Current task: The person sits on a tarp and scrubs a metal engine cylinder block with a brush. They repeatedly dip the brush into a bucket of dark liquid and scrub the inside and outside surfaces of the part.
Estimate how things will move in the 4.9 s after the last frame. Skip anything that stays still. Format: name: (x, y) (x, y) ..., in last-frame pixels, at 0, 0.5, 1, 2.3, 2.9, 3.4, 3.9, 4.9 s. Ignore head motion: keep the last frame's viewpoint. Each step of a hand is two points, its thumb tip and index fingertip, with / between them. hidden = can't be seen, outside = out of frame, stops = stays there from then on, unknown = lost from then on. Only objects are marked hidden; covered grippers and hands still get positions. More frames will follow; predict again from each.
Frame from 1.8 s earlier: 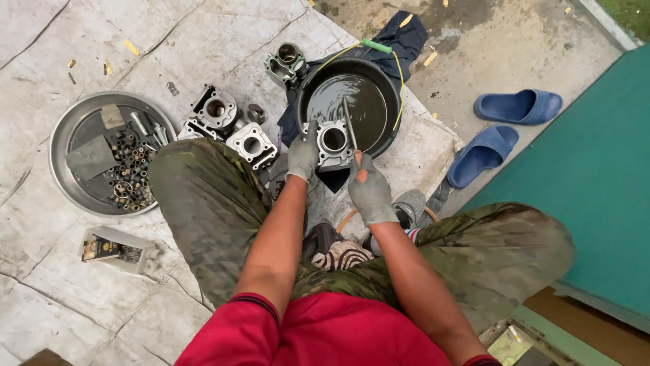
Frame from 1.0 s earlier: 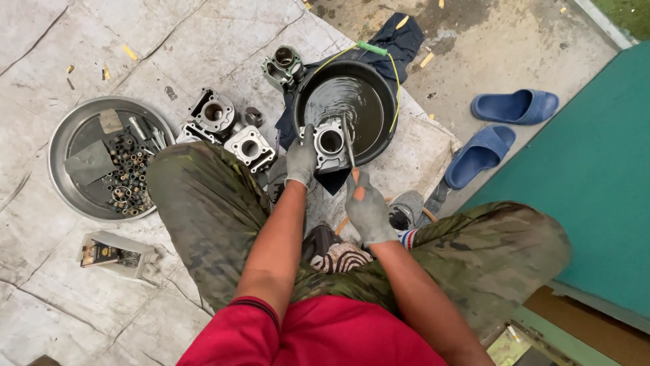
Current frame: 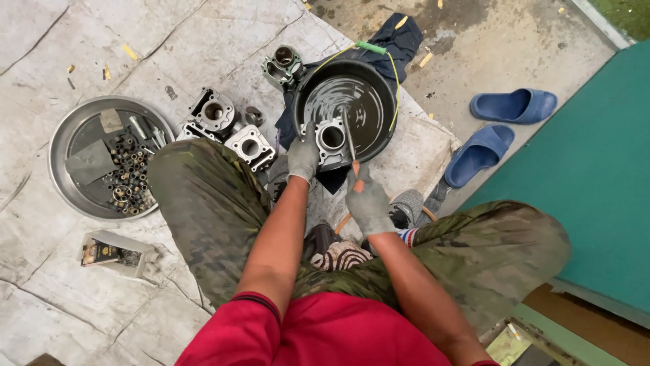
silver engine cylinder block: (331, 141) (329, 142) (330, 140) (322, 151) (323, 154) (324, 154) (324, 156) (326, 150)
orange-handled brush: (351, 148) (351, 157) (350, 143) (342, 143) (350, 155) (341, 140) (345, 154) (347, 150)
right hand: (344, 175)/(357, 166) (347, 184)/(359, 176) (347, 173)/(354, 158) (340, 166)/(349, 159) (355, 176)/(364, 169) (345, 160)/(352, 158) (345, 175)/(355, 170) (345, 185)/(346, 169)

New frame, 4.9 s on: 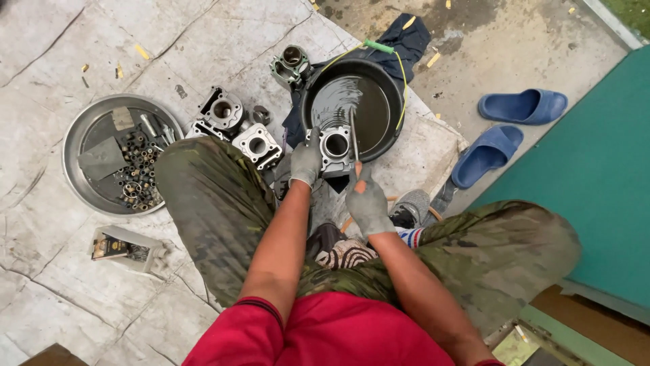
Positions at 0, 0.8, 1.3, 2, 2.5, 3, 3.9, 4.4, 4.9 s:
right hand: (353, 183)/(354, 167) (365, 172)/(374, 164) (358, 177)/(370, 167) (360, 181)/(370, 172) (353, 161)/(362, 151) (355, 163)/(361, 156) (349, 185)/(360, 179) (352, 176)/(362, 168) (353, 182)/(363, 173)

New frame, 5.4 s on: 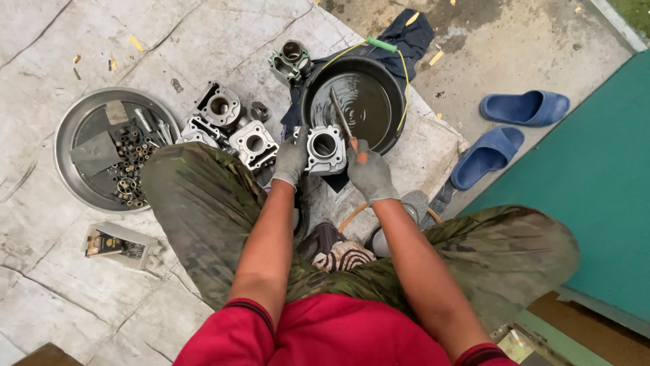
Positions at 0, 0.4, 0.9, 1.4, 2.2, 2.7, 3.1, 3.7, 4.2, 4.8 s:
orange-handled brush: (346, 128) (365, 123) (359, 127) (362, 166) (363, 167) (357, 145) (355, 147) (359, 158) (355, 151) (350, 157)
right hand: (349, 151)/(356, 146) (367, 141)/(374, 139) (363, 139)/(370, 145) (361, 188)/(369, 183) (367, 188)/(375, 183) (363, 162)/(370, 157) (359, 164)/(367, 156) (367, 177)/(375, 169) (364, 170)/(371, 161) (343, 181)/(354, 171)

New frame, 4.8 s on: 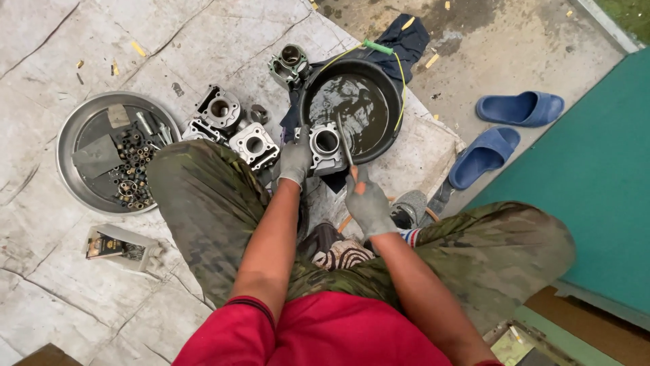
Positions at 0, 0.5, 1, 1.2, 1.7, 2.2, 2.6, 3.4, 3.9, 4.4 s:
orange-handled brush: (348, 156) (353, 153) (358, 147) (358, 147) (357, 140) (355, 150) (359, 140) (355, 147) (350, 153) (348, 137)
left hand: (309, 125)/(301, 146) (306, 145)/(303, 132) (309, 123)/(301, 142) (305, 127)/(300, 145) (311, 133)/(302, 141) (307, 128)/(302, 145) (313, 132)/(304, 135) (306, 125)/(299, 142) stops
right hand: (341, 179)/(352, 170) (351, 177)/(360, 170) (353, 177)/(361, 163) (348, 173)/(360, 166) (353, 163)/(363, 156) (350, 183)/(357, 167) (353, 167)/(365, 155) (356, 170)/(367, 162) (351, 177)/(361, 166) (350, 158)/(357, 151)

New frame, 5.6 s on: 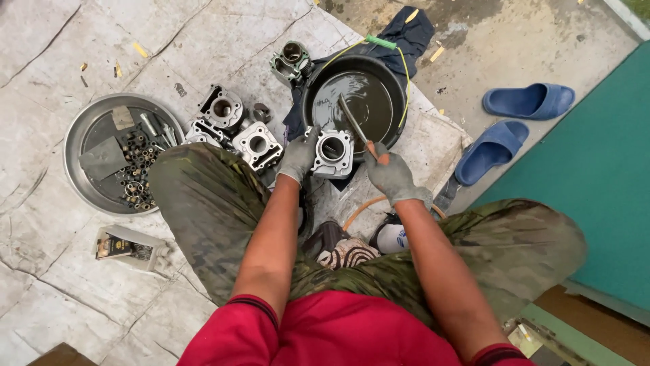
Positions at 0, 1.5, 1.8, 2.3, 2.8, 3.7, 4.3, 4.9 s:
orange-handled brush: (361, 133) (357, 139) (358, 138) (358, 146) (359, 143) (360, 133) (358, 147) (359, 146)
right hand: (365, 152)/(373, 143) (352, 168)/(362, 159) (354, 163)/(364, 154) (350, 175)/(362, 163) (353, 171)/(366, 161) (353, 158)/(363, 149) (355, 174)/(364, 159) (360, 169)/(369, 159)

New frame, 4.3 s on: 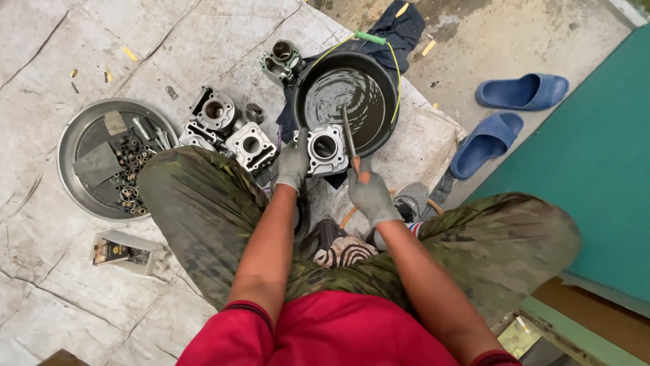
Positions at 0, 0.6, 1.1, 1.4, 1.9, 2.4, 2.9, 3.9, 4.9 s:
orange-handled brush: (351, 144) (351, 144) (350, 147) (369, 108) (360, 121) (373, 125) (353, 144) (353, 136) (352, 149)
right hand: (349, 172)/(357, 157) (353, 167)/(362, 156) (347, 174)/(361, 160) (369, 132)/(379, 126) (359, 134)/(368, 134) (377, 135)/(382, 139) (351, 169)/(358, 159) (354, 158)/(363, 149) (357, 176)/(364, 158)

